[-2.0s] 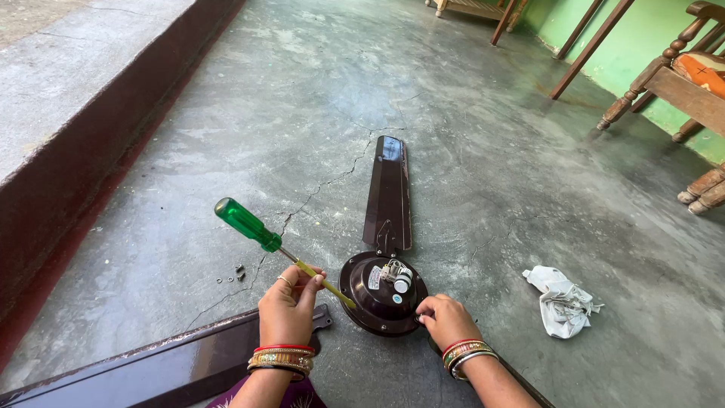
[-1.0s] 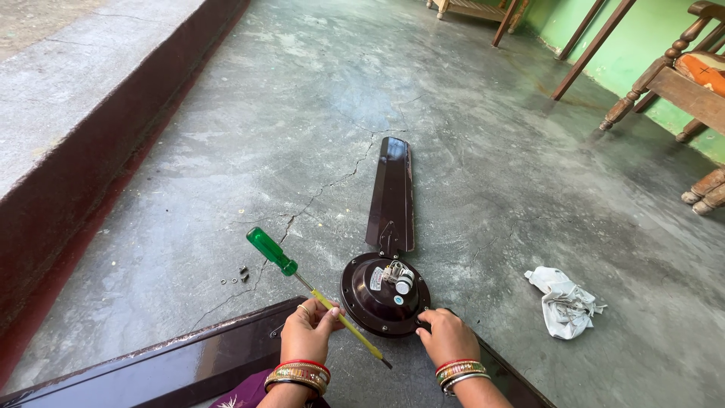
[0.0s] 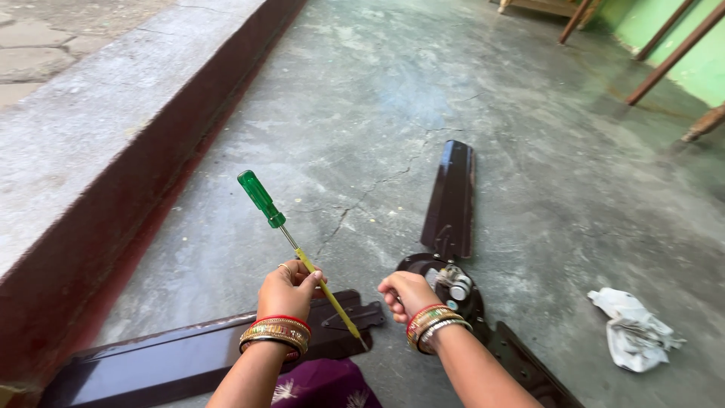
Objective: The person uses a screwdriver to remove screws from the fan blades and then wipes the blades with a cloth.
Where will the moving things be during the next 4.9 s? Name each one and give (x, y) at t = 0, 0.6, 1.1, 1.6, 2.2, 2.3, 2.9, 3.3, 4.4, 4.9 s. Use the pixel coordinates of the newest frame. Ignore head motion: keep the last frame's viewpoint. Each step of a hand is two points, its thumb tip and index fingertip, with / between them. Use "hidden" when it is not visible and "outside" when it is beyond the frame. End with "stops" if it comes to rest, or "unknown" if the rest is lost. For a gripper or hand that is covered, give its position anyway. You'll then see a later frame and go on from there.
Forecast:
green-handled screwdriver with yellow shaft: (297, 250) (278, 246) (278, 244) (284, 248) (458, 279) (481, 299) (591, 317) (588, 313) (573, 290) (573, 285)
left hand: (317, 273)/(319, 278) (298, 266)/(295, 272) (298, 263)/(295, 269) (303, 267)/(302, 273) (434, 313)/(425, 310) (456, 328)/(450, 322) (434, 366)/(438, 330) (429, 370)/(433, 332) (430, 372)/(433, 335) (429, 373)/(431, 340)
right hand: (387, 282)/(384, 290) (333, 277)/(328, 277) (334, 273)/(325, 269) (345, 280)/(336, 261) (491, 268)/(487, 253) (525, 280)/(521, 273) (631, 301)/(627, 304) (637, 292)/(635, 300) (612, 262)/(610, 268) (614, 254)/(611, 262)

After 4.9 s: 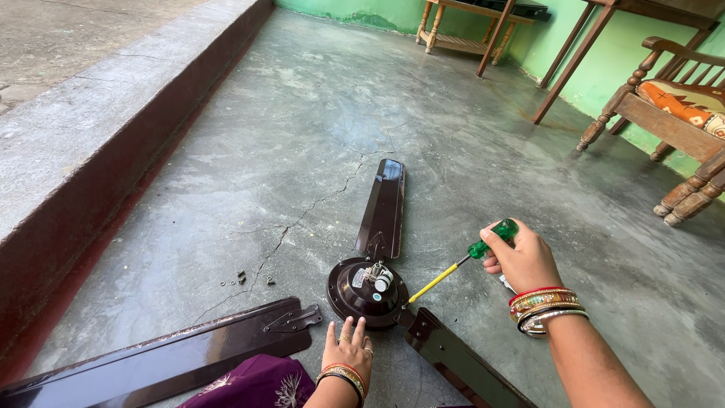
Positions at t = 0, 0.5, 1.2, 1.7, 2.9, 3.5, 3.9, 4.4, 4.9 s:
green-handled screwdriver with yellow shaft: (462, 261) (460, 259) (455, 254) (450, 253) (451, 259) (444, 264) (444, 266) (438, 263) (434, 265)
left hand: (366, 365)/(367, 335) (367, 365)/(367, 341) (368, 361)/(367, 336) (366, 362)/(366, 337) (393, 285)/(392, 273) (445, 270)/(443, 265) (446, 274)/(433, 271) (436, 272)/(433, 263) (432, 276)/(422, 272)
right hand: (485, 230)/(487, 238) (481, 227)/(483, 234) (468, 230)/(487, 221) (466, 216)/(482, 221) (478, 237)/(466, 195) (474, 243)/(458, 198) (441, 246)/(459, 234) (445, 245)/(460, 228) (435, 254)/(445, 241)

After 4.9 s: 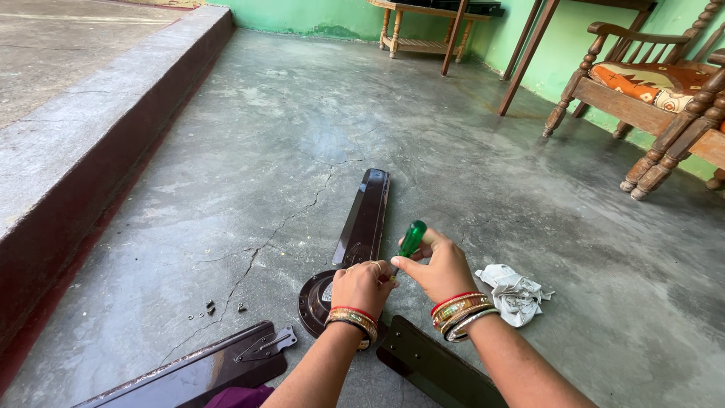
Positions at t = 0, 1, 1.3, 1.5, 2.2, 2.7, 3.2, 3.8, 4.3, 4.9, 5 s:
green-handled screwdriver with yellow shaft: (397, 272) (217, 309) (223, 313) (215, 310) (227, 313) (234, 314) stops
left hand: (397, 283)/(387, 280) (241, 309)/(245, 306) (249, 312)/(253, 310) (243, 310)/(249, 307) (253, 314)/(258, 312) (257, 314)/(262, 312) stops
right hand: (395, 262)/(404, 247) (392, 322)/(391, 317) (380, 325)/(383, 319) (380, 324)/(386, 324) (385, 326)/(381, 317) (376, 325)/(383, 326) (386, 322)/(382, 318) (379, 323)/(386, 325) (385, 321)/(381, 317) (378, 327)/(383, 326) (379, 328)/(381, 324)

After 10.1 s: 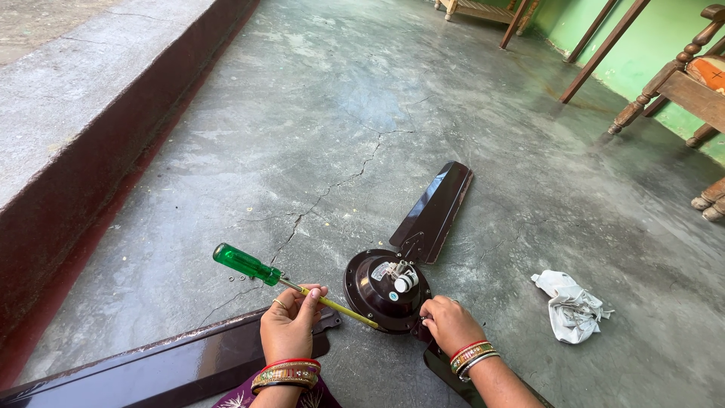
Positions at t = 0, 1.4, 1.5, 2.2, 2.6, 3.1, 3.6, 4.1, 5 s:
green-handled screwdriver with yellow shaft: (292, 286) (291, 290) (289, 292) (288, 291) (291, 292) (344, 299) (337, 307) (230, 268) (168, 249)
dark brown fan blade: (467, 388) (467, 388) (467, 388) (506, 390) (512, 399) (483, 371) stops
small metal screw: (424, 318) (453, 323) hidden hidden hidden hidden (464, 328) hidden hidden
left hand: (315, 289)/(319, 288) (312, 293)/(317, 294) (310, 294)/(315, 294) (309, 296)/(313, 295) (311, 296)/(316, 294) (359, 303)/(363, 304) (355, 313)/(359, 311) (258, 273)/(265, 269) (187, 258)/(188, 255)
right hand: (425, 322)/(426, 317) (461, 321)/(457, 313) (449, 319)/(457, 308) (424, 378)/(449, 341) (450, 399)/(463, 375) (480, 343)/(480, 340) (464, 332)/(467, 329) (432, 271)/(434, 273) (272, 285)/(266, 285)

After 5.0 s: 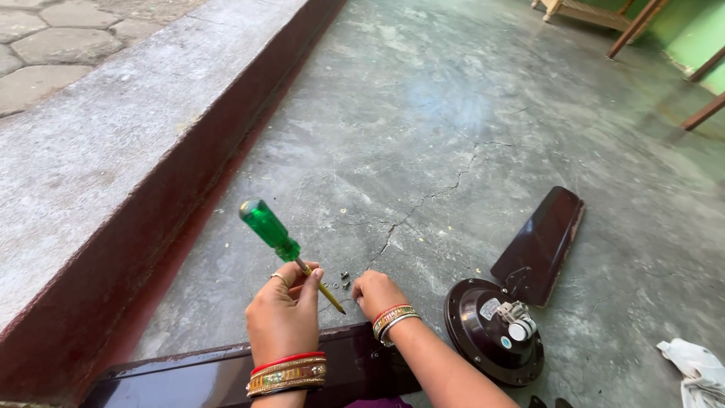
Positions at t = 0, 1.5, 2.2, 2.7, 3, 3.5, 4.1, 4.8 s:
green-handled screwdriver with yellow shaft: (298, 260) (519, 380) (552, 338) (538, 328) (526, 353) (551, 386) (666, 405) outside
brown ceiling fan motor with one blade: (496, 325) (496, 325) (496, 325) (488, 323) (472, 344) (462, 366) (484, 383) (495, 398)
left hand: (315, 272)/(313, 268) (542, 406)/(532, 393) (438, 341)/(408, 318) (450, 342)/(422, 315) (431, 354)/(412, 323) (423, 367)/(400, 325) (446, 397)/(455, 355) outside
right hand: (362, 299)/(356, 298) outside/(530, 386) (534, 378)/(536, 373) (509, 352)/(512, 362) (494, 375)/(501, 388) (529, 388)/(515, 396) (629, 404)/(602, 407) outside

